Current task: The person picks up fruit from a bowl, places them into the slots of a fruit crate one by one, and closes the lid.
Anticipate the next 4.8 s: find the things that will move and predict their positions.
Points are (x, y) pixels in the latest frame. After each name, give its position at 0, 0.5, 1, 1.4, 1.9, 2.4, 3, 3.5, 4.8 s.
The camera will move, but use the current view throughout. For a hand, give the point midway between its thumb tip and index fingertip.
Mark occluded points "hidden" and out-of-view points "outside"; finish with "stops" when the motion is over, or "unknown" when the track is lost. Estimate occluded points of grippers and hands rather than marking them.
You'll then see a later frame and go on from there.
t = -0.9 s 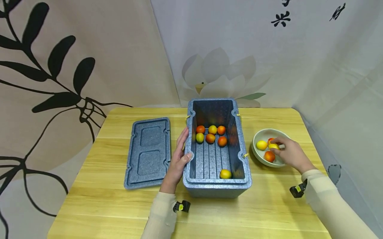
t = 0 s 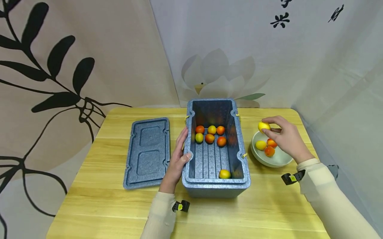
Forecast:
yellow lemon: (264, 127) (255, 117) (245, 109) (233, 109) (226, 110) (223, 111) (206, 132) stops
right hand: (258, 126) (250, 116) (242, 108) (230, 108) (221, 111) (219, 110) (219, 112) (222, 113) (253, 123)

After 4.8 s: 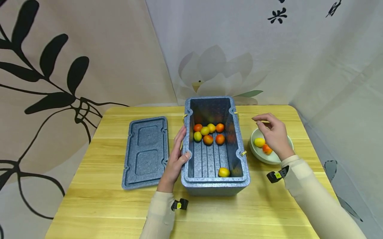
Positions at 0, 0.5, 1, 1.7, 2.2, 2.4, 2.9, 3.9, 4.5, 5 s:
red-orange fruit: (267, 149) (267, 149) (267, 149) (267, 147) (266, 150) (266, 151) (266, 151) (263, 141) (263, 129) (259, 120)
right hand: (252, 120) (259, 128) (262, 140) (260, 147) (259, 150) (259, 150) (259, 150) (258, 137) (259, 125) (256, 115)

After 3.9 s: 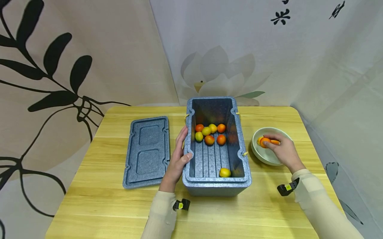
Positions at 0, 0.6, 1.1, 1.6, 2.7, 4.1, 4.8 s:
red-orange fruit: (265, 142) (265, 130) (261, 120) (257, 115) (233, 106) (211, 135) (211, 135)
right hand: (260, 138) (261, 126) (258, 116) (255, 111) (230, 102) (220, 107) (228, 106)

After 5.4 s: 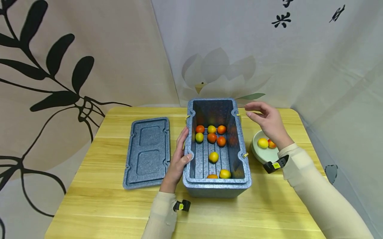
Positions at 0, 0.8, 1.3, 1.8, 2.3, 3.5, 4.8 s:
yellow lemon: (263, 143) (263, 143) (263, 143) (263, 143) (262, 145) (261, 148) (263, 126)
right hand: (243, 110) (264, 123) (264, 133) (261, 138) (259, 143) (254, 147) (258, 124)

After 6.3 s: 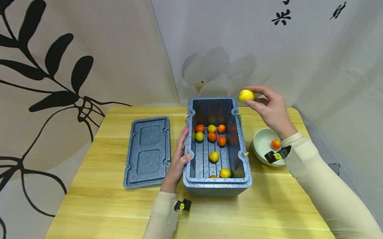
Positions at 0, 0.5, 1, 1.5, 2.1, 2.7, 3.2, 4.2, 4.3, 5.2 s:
yellow lemon: (247, 96) (234, 95) (224, 100) (220, 137) stops
right hand: (242, 95) (230, 94) (223, 99) (222, 105) (233, 102) (250, 104) (265, 117) (271, 135) (271, 136) (267, 142)

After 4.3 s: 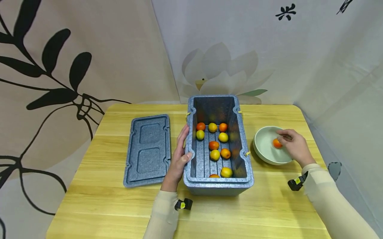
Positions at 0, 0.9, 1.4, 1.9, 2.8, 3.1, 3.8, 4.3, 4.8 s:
red-orange fruit: (277, 143) (276, 143) (275, 143) (274, 143) (274, 141) (274, 137) (273, 129) (269, 121) (262, 113)
right hand: (273, 135) (269, 141) (268, 141) (267, 142) (267, 139) (267, 135) (267, 127) (263, 120) (257, 112)

